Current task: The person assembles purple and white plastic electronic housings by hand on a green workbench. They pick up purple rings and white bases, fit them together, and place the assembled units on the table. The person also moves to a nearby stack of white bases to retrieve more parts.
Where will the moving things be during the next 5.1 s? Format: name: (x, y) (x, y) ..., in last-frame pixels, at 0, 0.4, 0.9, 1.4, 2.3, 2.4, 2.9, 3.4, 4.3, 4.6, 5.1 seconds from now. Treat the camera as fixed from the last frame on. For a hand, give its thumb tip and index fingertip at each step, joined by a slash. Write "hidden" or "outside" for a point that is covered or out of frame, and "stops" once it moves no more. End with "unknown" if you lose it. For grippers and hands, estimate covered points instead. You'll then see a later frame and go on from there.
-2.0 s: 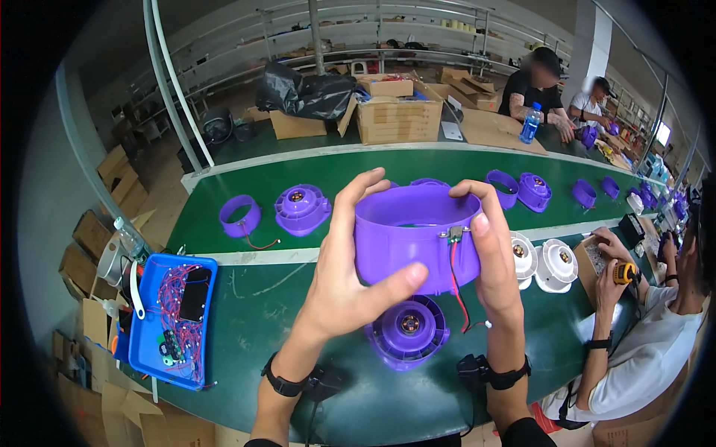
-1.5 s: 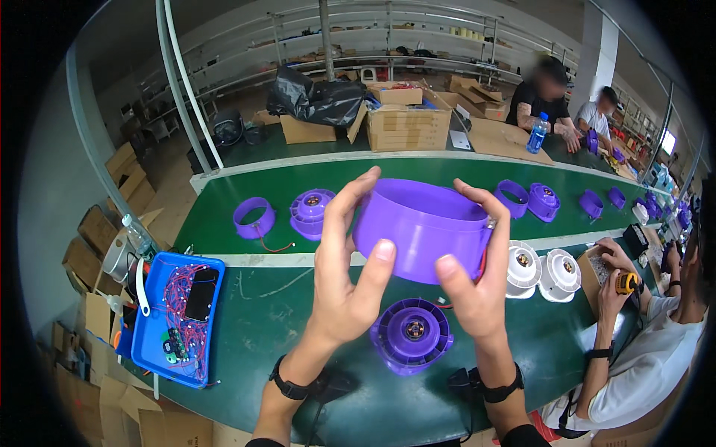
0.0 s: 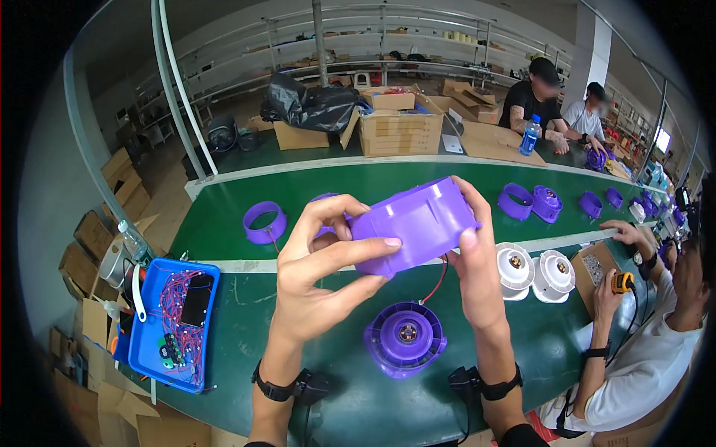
purple plastic ring with wire: (412, 227) (417, 230) (395, 235) (352, 263) (376, 259) (359, 248) (243, 224) (223, 228) stops
purple motor base: (405, 337) (405, 337) (405, 337) (405, 337) (405, 337) (405, 337) (405, 337) (405, 337) (256, 239) (246, 229) (270, 229)
left hand: (377, 278)/(394, 242) (406, 309)/(355, 177) (414, 312)/(336, 174) (386, 255)/(378, 192) (394, 309)/(361, 204) (376, 290)/(333, 203) (253, 225)/(228, 211) (343, 282)/(349, 240) (258, 251)/(269, 215) (244, 233)/(252, 207) (468, 305)/(484, 262)
right hand: (448, 234)/(460, 180) (428, 292)/(485, 180) (440, 283)/(469, 179) (499, 230)/(467, 190) (407, 292)/(398, 243) (399, 289)/(391, 239) (403, 307)/(394, 279) (427, 295)/(416, 266) (481, 286)/(468, 258) (472, 289)/(460, 260) (417, 357)/(408, 334)

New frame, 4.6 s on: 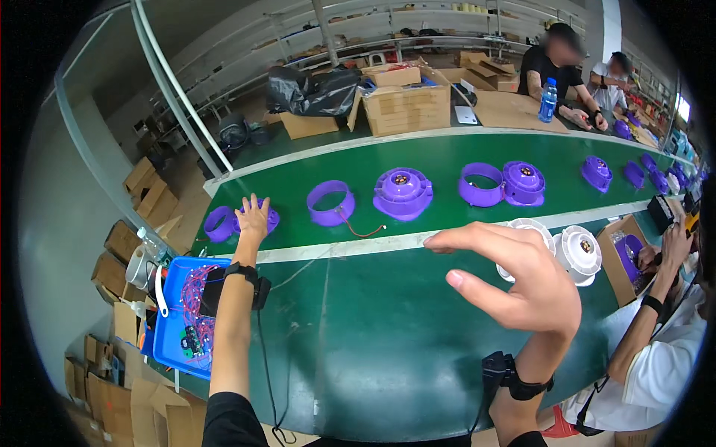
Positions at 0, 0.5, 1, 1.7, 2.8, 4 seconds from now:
white motor base: (526, 244) (526, 244) (524, 262) (404, 312) (353, 286) (353, 286)
left hand: (260, 225)/(265, 198) (480, 288)/(496, 241) (521, 286)/(527, 226) (418, 336)/(429, 275) (214, 296)/(193, 276) (226, 238)/(225, 223)
right hand: (453, 279)/(438, 244) (389, 353)/(379, 327) (403, 366)/(399, 340) (408, 338)/(384, 304) (407, 334)/(376, 304) (401, 328)/(375, 298)

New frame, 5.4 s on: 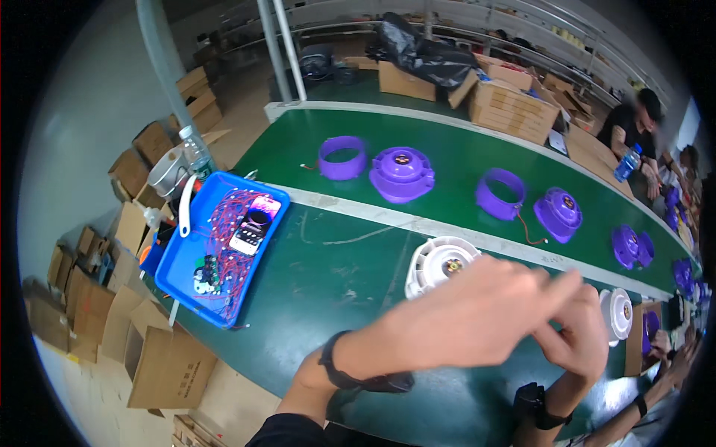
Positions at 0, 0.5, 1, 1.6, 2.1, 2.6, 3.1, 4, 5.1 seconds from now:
white motor base: (443, 268) (443, 278) (493, 241) (612, 231) (595, 234) (604, 248) (604, 242) (615, 230) (634, 263)
left hand: (512, 320)/(545, 286) (454, 315)/(479, 251) (477, 280)/(496, 179) (581, 327)/(600, 153) (603, 331)/(516, 118) (600, 292)/(561, 150) (603, 305)/(562, 163) (572, 243)/(524, 150) (511, 315)/(516, 141)
right hand: (522, 322)/(530, 318) (522, 322)/(517, 303) (537, 305)/(544, 255) (662, 313)/(654, 206) (636, 281)/(658, 199) (649, 309)/(662, 209) (627, 304)/(661, 201) (628, 285)/(617, 203) (632, 249)/(587, 225)

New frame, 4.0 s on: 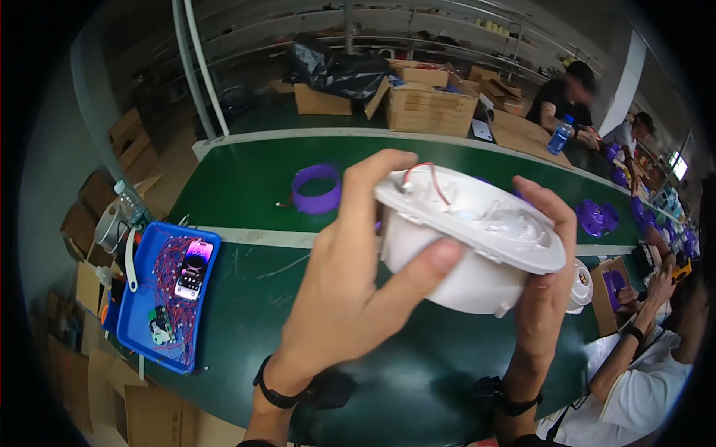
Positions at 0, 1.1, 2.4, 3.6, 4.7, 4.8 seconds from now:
white motor base: (468, 238) (539, 262) (424, 295) (290, 181) (315, 187) (315, 187)
left hand: (459, 246)/(403, 157) (418, 325)/(382, 153) (464, 335)/(455, 179) (314, 186)/(312, 164) (429, 307)/(441, 285) (426, 306)/(439, 282)
right hand: (546, 275)/(531, 184) (557, 228)/(503, 213) (460, 306)/(493, 222) (428, 365)/(424, 313) (513, 273)/(527, 261) (510, 267)/(525, 255)

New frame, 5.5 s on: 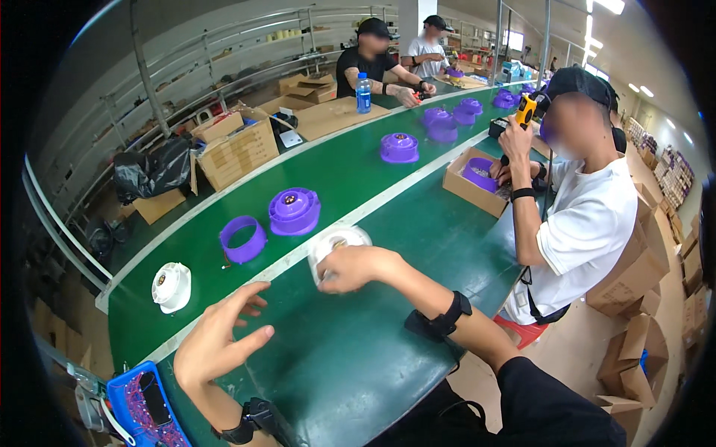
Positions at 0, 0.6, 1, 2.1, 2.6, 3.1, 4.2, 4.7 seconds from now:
white motor base: (338, 255) (268, 331) (268, 327) (160, 249) (163, 258) (162, 259) (204, 252) (202, 232)
left hand: (274, 340)/(264, 284) (288, 335)/(267, 287) (297, 335)/(264, 292) (235, 293)/(137, 220) (223, 272)/(154, 225) (173, 268)/(158, 229) (204, 298)/(194, 222) (233, 260)/(192, 222)
right hand: (330, 291)/(327, 278) (299, 316)/(259, 287) (298, 306)/(268, 278) (242, 265)/(245, 204) (226, 272)/(229, 187) (233, 281)/(229, 198) (261, 227)/(286, 134) (237, 231)/(282, 139)

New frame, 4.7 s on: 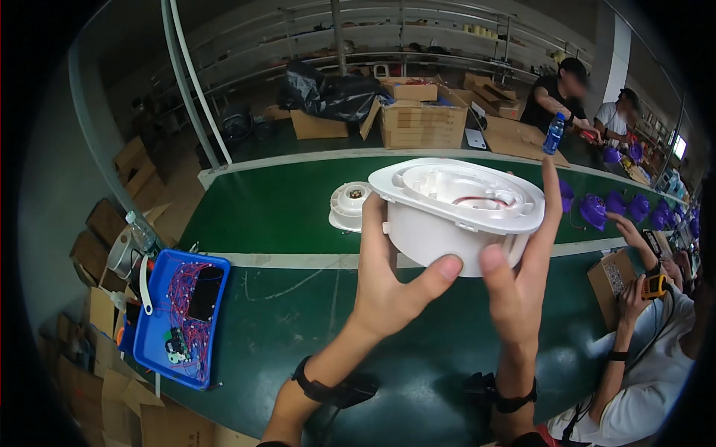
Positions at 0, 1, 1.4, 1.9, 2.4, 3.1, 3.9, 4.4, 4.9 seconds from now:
white motor base: (456, 215) (320, 183) (281, 209) (292, 207) (292, 207) (292, 207) hidden hidden hidden
left hand: (457, 259)/(403, 178) (280, 182)/(279, 179) (275, 226)/(270, 224) (302, 242)/(301, 237) (304, 345)/(306, 328) (292, 384)/(280, 359) outside outside outside
right hand: (493, 239)/(545, 164) (487, 237)/(463, 202) (461, 256)/(444, 216) (434, 331)/(411, 294) (434, 349)/(406, 310) (388, 352)/(391, 356) (223, 387)/(233, 390) (189, 421)/(196, 424) (158, 433)/(162, 432)

